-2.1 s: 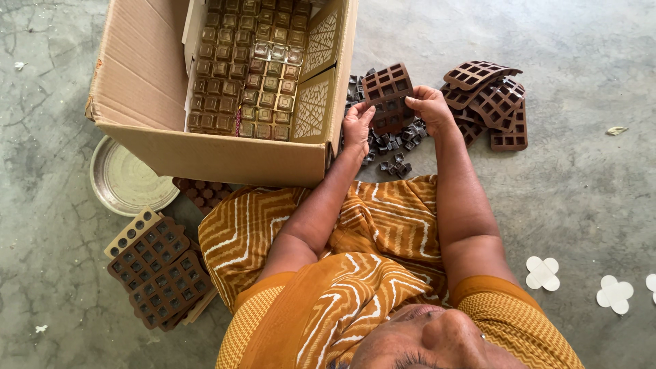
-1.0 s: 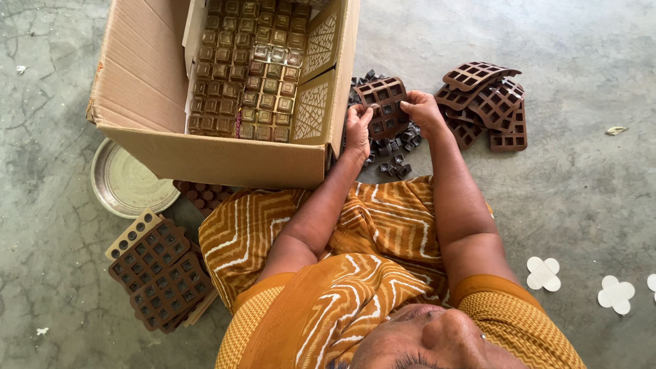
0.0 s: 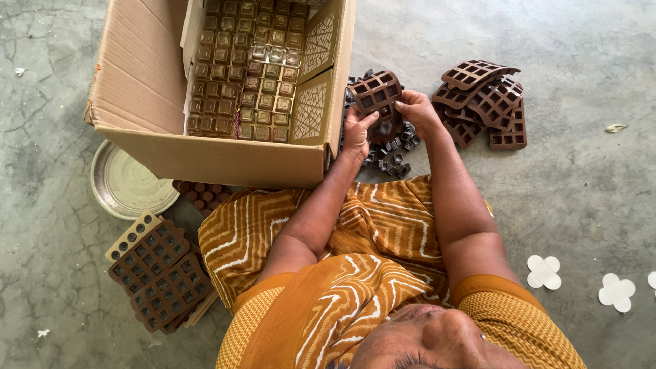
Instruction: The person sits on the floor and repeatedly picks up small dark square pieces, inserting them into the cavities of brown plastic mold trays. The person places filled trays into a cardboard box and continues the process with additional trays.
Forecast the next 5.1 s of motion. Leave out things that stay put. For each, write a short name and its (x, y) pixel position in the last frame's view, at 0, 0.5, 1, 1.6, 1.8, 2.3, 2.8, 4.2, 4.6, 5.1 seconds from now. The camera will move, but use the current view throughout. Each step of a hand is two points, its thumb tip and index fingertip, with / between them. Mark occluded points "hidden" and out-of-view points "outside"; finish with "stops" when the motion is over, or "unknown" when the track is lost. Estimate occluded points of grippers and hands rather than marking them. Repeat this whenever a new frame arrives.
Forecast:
right hand: (395, 103)/(391, 99) (396, 103)/(396, 88) (401, 97)/(398, 91) (402, 98)/(407, 81) (398, 100)/(404, 82) (403, 94)/(410, 79) (398, 108)/(402, 90) (396, 110)/(399, 86) stops

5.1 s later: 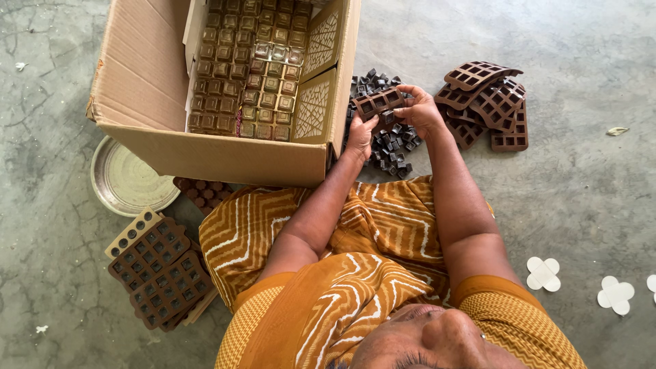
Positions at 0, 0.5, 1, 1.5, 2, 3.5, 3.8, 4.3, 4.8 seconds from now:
brown square-cavity mold tray: (379, 105) (378, 103) (377, 102) (377, 101) (377, 101) (466, 58) (484, 75) (481, 83) (481, 83)
brown square-cavity mold tray: (170, 289) (170, 289) (170, 289) (170, 289) (170, 289) (170, 289) (170, 289) (170, 289) (184, 285)
left hand: (378, 114)/(372, 103) (376, 113)/(369, 100) (375, 114)/(368, 101) (378, 114)/(369, 100) (377, 114)/(368, 101) (377, 116)/(377, 113) (343, 150)/(347, 144) (154, 243)/(119, 250) (180, 261)/(158, 270)
right hand: (396, 109)/(397, 88) (399, 107)/(395, 86) (405, 103)/(394, 86) (409, 114)/(393, 84) (398, 105)/(398, 86) (475, 66)/(480, 62) (472, 102)/(481, 94) (448, 96)/(461, 83) (444, 97)/(454, 84)

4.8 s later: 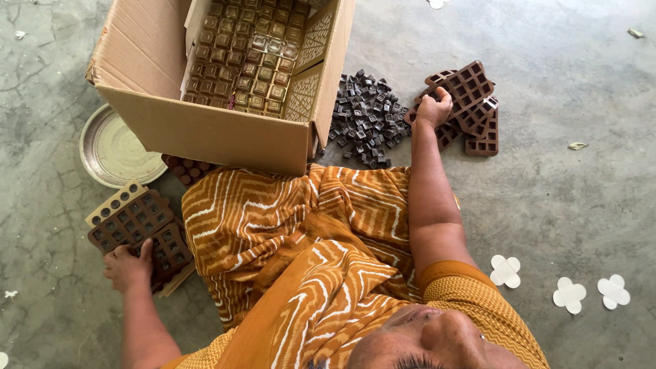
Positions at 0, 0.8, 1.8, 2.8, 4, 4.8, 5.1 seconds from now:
brown square-cavity mold tray: (154, 256) (143, 164) (379, 110) (365, 117) stops
left hand: (151, 238)/(127, 246) (128, 174)/(113, 181) (370, 111)/(370, 102) (347, 100)/(351, 103) stops
right hand: (425, 100)/(436, 88) (422, 98)/(432, 88) (393, 98)/(395, 86) (382, 100)/(378, 93) (376, 110)/(375, 93) (372, 107)/(370, 94) (370, 108)/(365, 93)

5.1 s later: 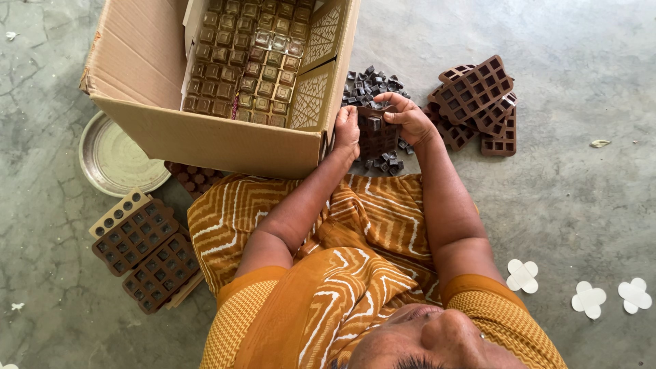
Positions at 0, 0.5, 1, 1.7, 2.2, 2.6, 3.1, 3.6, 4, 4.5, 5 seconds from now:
brown square-cavity mold tray: (376, 130) (374, 129) (374, 130) (376, 127) (378, 126) (378, 126) (381, 117) (381, 116) (378, 116) (376, 118) (373, 119)
left hand: (353, 106)/(358, 107) (353, 106)/(357, 108) (353, 107)/(357, 109) (359, 107)/(359, 108) (368, 114)/(367, 113) (367, 112)/(364, 107) (365, 113)/(368, 109) (366, 112)/(367, 108) (362, 111)/(365, 110) (361, 111)/(366, 111) (369, 114)/(367, 107)
right hand: (383, 116)/(378, 99) (380, 115)/(377, 99) (381, 118)/(380, 105) (381, 109)/(382, 101) (384, 106)/(385, 100) (384, 108)/(385, 99) (399, 103)/(399, 88) (394, 106)/(392, 95) (391, 108)/(390, 98) (389, 108)/(387, 97) (386, 110)/(385, 97)

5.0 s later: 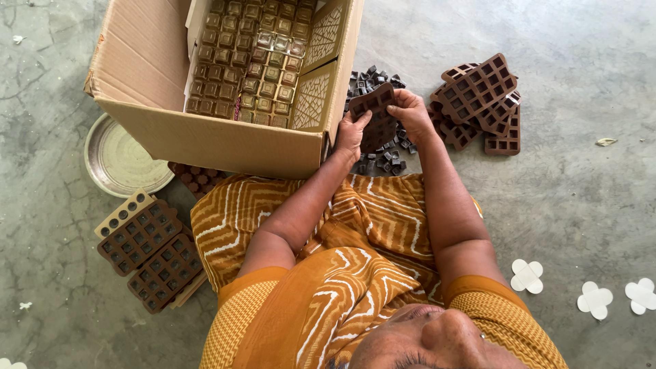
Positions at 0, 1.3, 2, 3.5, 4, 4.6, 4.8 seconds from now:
brown square-cavity mold tray: (374, 117) (373, 122) (372, 117) (380, 103) stops
right hand: (387, 108)/(386, 95) (392, 117)/(382, 97) (386, 123)/(379, 99) (399, 100)/(399, 87) (393, 100)/(391, 91) stops

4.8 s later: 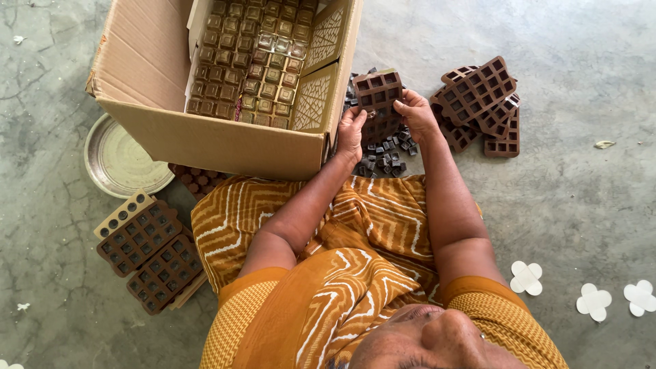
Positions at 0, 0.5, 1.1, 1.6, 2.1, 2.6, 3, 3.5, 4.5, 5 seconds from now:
left hand: (366, 112)/(366, 108) (372, 116)/(364, 108) (378, 121)/(374, 109) (375, 118)/(373, 106) (372, 116)/(369, 109) (369, 115)/(363, 104) (370, 113)/(364, 104) (371, 116)/(366, 105) (378, 122)/(378, 114) (371, 116)/(373, 115)
right hand: (394, 101)/(391, 94) (389, 106)/(389, 96) (389, 104)/(387, 97) (390, 104)/(389, 96) (387, 116)/(386, 99) (392, 119)/(384, 97) (394, 115)/(385, 93) (385, 116)/(384, 97) (402, 106)/(403, 98) (395, 110)/(394, 97)

